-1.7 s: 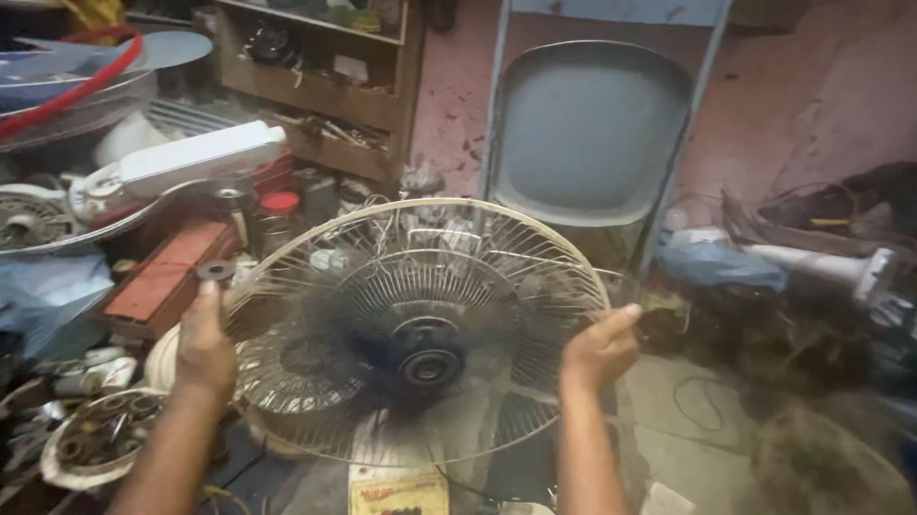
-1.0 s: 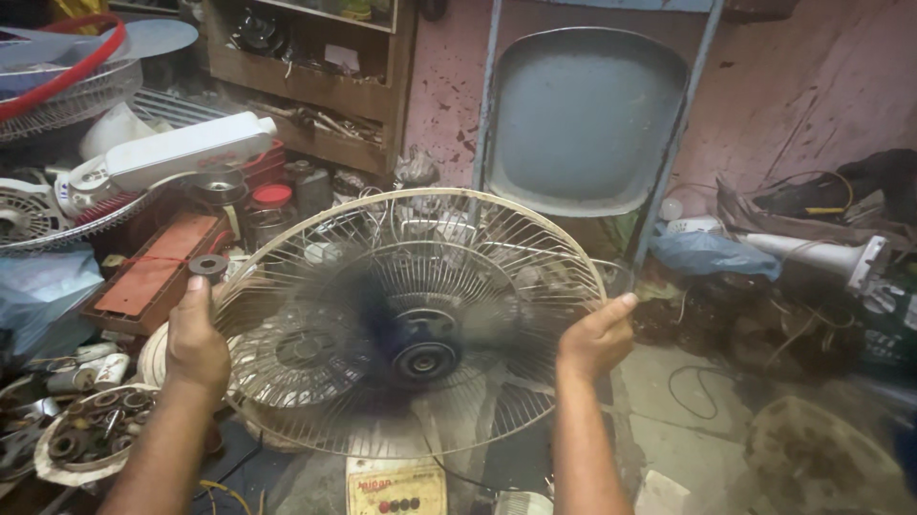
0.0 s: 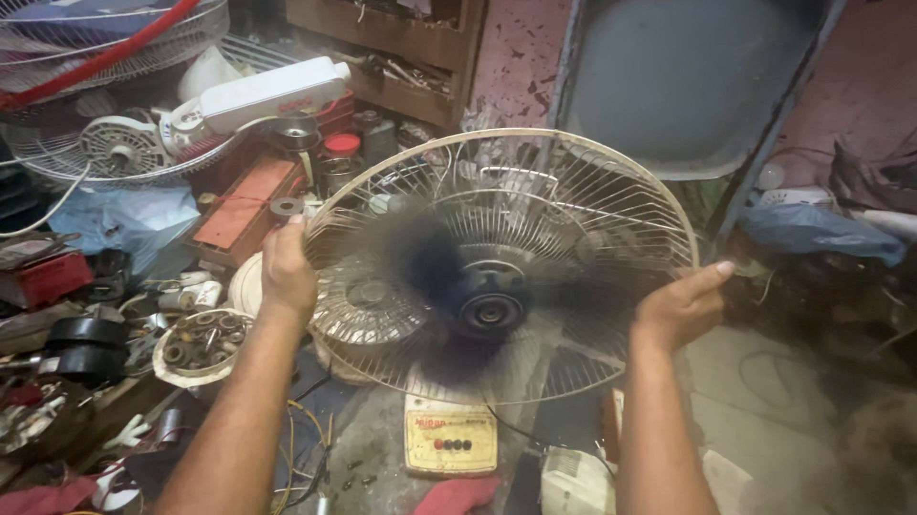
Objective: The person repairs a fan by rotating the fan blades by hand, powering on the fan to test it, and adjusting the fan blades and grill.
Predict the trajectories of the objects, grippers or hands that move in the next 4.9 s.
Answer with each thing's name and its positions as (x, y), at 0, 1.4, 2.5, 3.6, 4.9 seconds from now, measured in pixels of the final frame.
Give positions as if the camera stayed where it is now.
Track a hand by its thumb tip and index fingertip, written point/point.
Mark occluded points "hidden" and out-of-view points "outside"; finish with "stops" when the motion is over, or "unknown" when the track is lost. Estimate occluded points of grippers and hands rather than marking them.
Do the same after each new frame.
left hand: (304, 233)/(302, 220) (305, 231)/(304, 218) (301, 224)/(309, 218) (289, 220)/(322, 219) (283, 214)/(310, 210)

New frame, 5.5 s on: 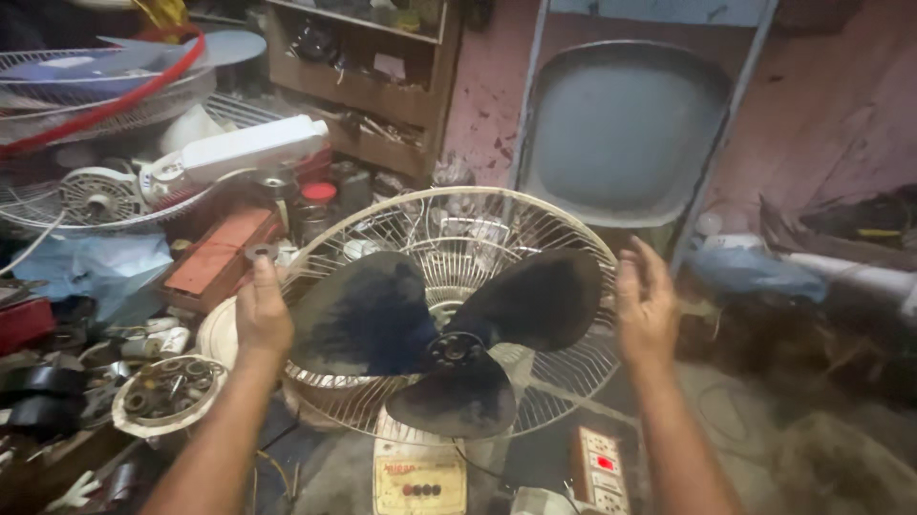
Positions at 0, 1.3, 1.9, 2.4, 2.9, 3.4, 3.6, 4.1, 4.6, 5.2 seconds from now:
table fan with cream wire grill: (451, 310) (452, 309) (445, 304) (441, 305) stops
left hand: (258, 262)/(297, 265) (261, 265)/(295, 260) (331, 357)/(343, 348) (334, 344)/(348, 341) (389, 281)/(386, 289) (402, 402)/(394, 397) (364, 378)/(366, 371) (375, 315)/(367, 306) (428, 414)/(398, 385) (429, 333)/(396, 283)
right hand: (626, 268)/(635, 246) (656, 272)/(623, 289) (655, 269)/(622, 291) (655, 270)/(623, 292) (651, 272)/(621, 291) (650, 270)/(619, 286) (649, 270)/(616, 283) (653, 270)/(618, 296) stops

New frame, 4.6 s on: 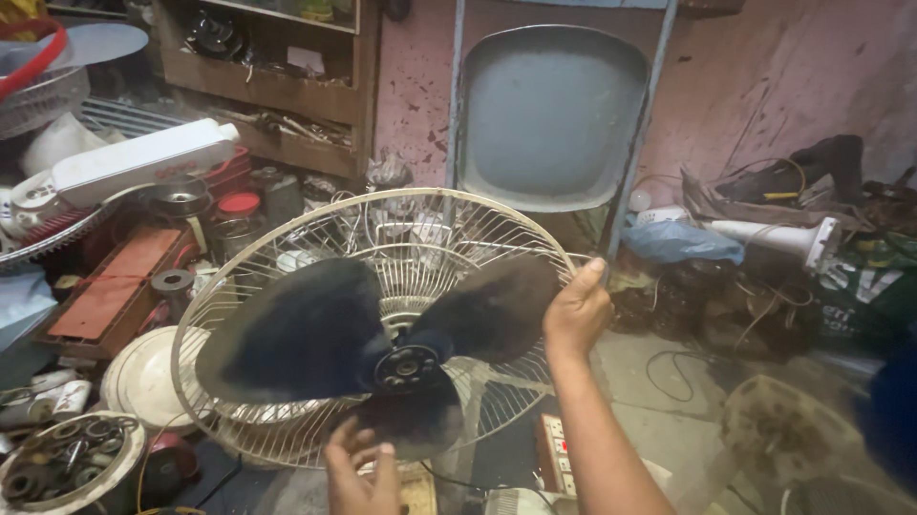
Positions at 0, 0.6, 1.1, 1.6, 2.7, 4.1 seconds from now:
black three-blade fan propeller: (405, 360) (400, 360) (405, 366) (397, 368) (422, 362) (429, 352)
table fan with cream wire grill: (378, 326) (382, 330) (372, 332) (371, 334) (407, 323) (395, 331)
left hand: (388, 445)/(351, 418) (378, 363)/(333, 314) (354, 430)/(322, 413) (348, 411)/(283, 362) (393, 294)/(422, 302) (424, 287)/(426, 320)
right hand: (594, 263)/(567, 293) (596, 264)/(566, 287) (595, 265)/(570, 296) (594, 264)/(569, 298) (558, 346)/(598, 335) (451, 341)/(476, 348)

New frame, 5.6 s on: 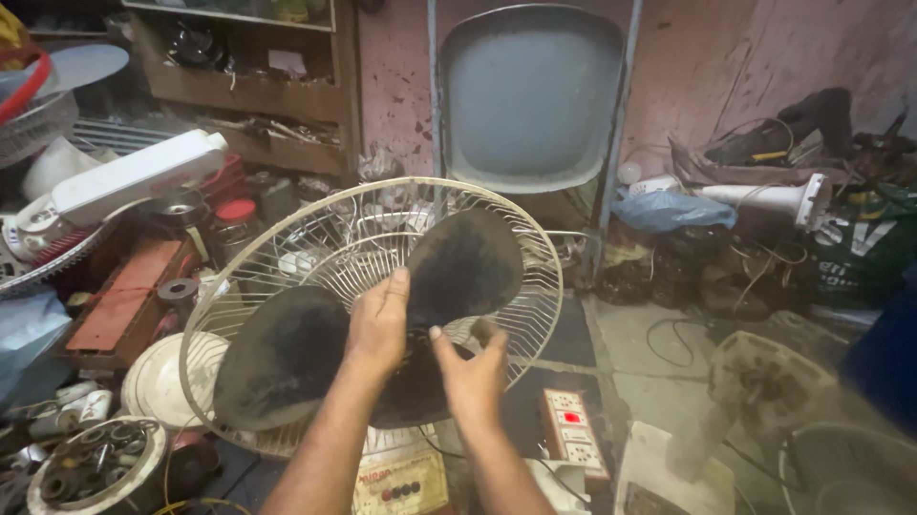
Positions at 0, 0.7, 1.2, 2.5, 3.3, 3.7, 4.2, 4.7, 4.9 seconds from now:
black three-blade fan propeller: (411, 336) (406, 332) (403, 331) (423, 333) (431, 337) (435, 337) (400, 341) stops
left hand: (400, 269)/(409, 291) (393, 267)/(397, 307) (398, 267)/(399, 308) (423, 274)/(426, 303) (431, 263)/(432, 295) (444, 265)/(440, 293) (359, 376)/(315, 363) (353, 268)/(362, 272) (391, 255)/(411, 282)
right hand: (438, 331)/(481, 323) (413, 331)/(444, 337) (405, 328)/(441, 318) (422, 328)/(453, 323) (422, 332)/(449, 332) (437, 342)/(448, 335) (490, 318)/(500, 316) (435, 327)/(459, 304) (422, 339)/(454, 315)

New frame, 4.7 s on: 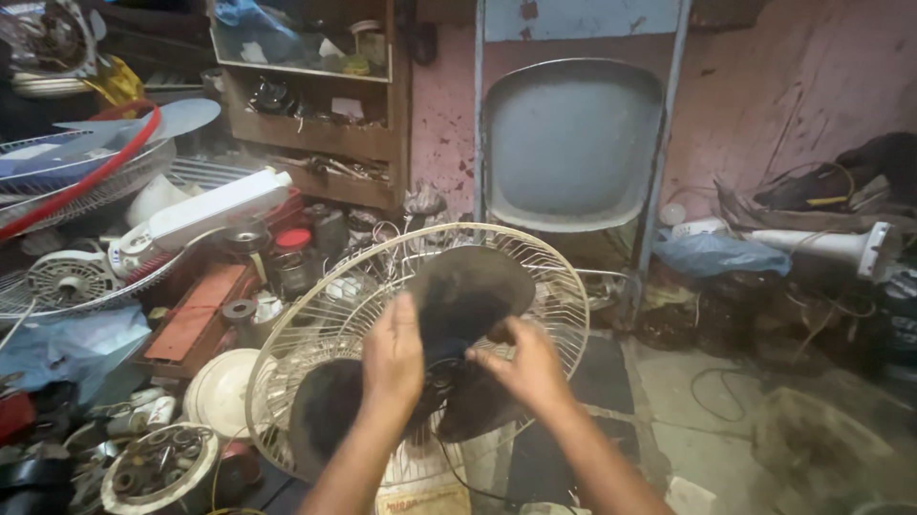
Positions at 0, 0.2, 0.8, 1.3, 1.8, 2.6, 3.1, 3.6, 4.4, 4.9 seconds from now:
table fan with cream wire grill: (418, 349) (418, 349) (412, 347) (414, 345) (410, 348) (408, 345) (403, 340) (392, 336) stops
left hand: (396, 296)/(404, 299) (431, 285)/(449, 311) (448, 295)/(452, 334) (433, 293)/(447, 327) (432, 295)/(448, 325) (462, 298)/(462, 339) (447, 296)/(448, 337) (450, 296)/(449, 333) stops
right hand: (470, 355)/(494, 334) (456, 366)/(489, 344) (445, 372)/(492, 342) (518, 324)/(567, 295) (523, 334)/(593, 256) (522, 339)/(600, 270) (541, 342)/(622, 282) outside outside outside

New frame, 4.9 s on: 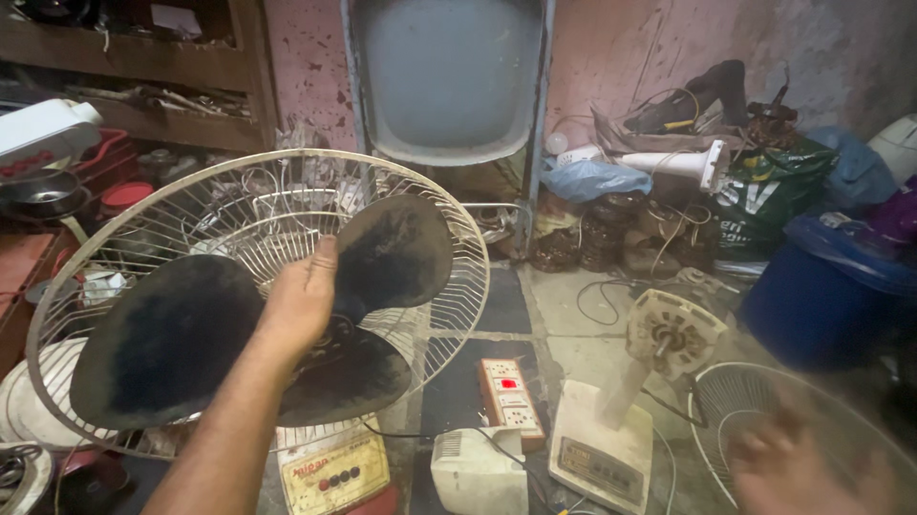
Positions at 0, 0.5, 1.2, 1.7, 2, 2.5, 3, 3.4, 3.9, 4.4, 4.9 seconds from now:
left hand: (329, 240)/(335, 286) (330, 238)/(335, 280) (326, 238)/(337, 277) (321, 237)/(328, 286) (323, 238)/(332, 280) (321, 238)/(333, 273) (322, 238)/(334, 270) (314, 234)/(327, 268) (293, 238)/(318, 260) (301, 219)/(354, 237) (331, 226)/(366, 250)
right hand: (880, 451)/(803, 399) (856, 445)/(777, 397) (717, 413)/(852, 393) (680, 425)/(765, 382) (749, 416)/(856, 380) (681, 418)/(801, 388) (684, 410)/(790, 383) (459, 453)/(479, 389) (414, 304)/(495, 222) (405, 296)/(493, 211) (404, 292)/(489, 212)

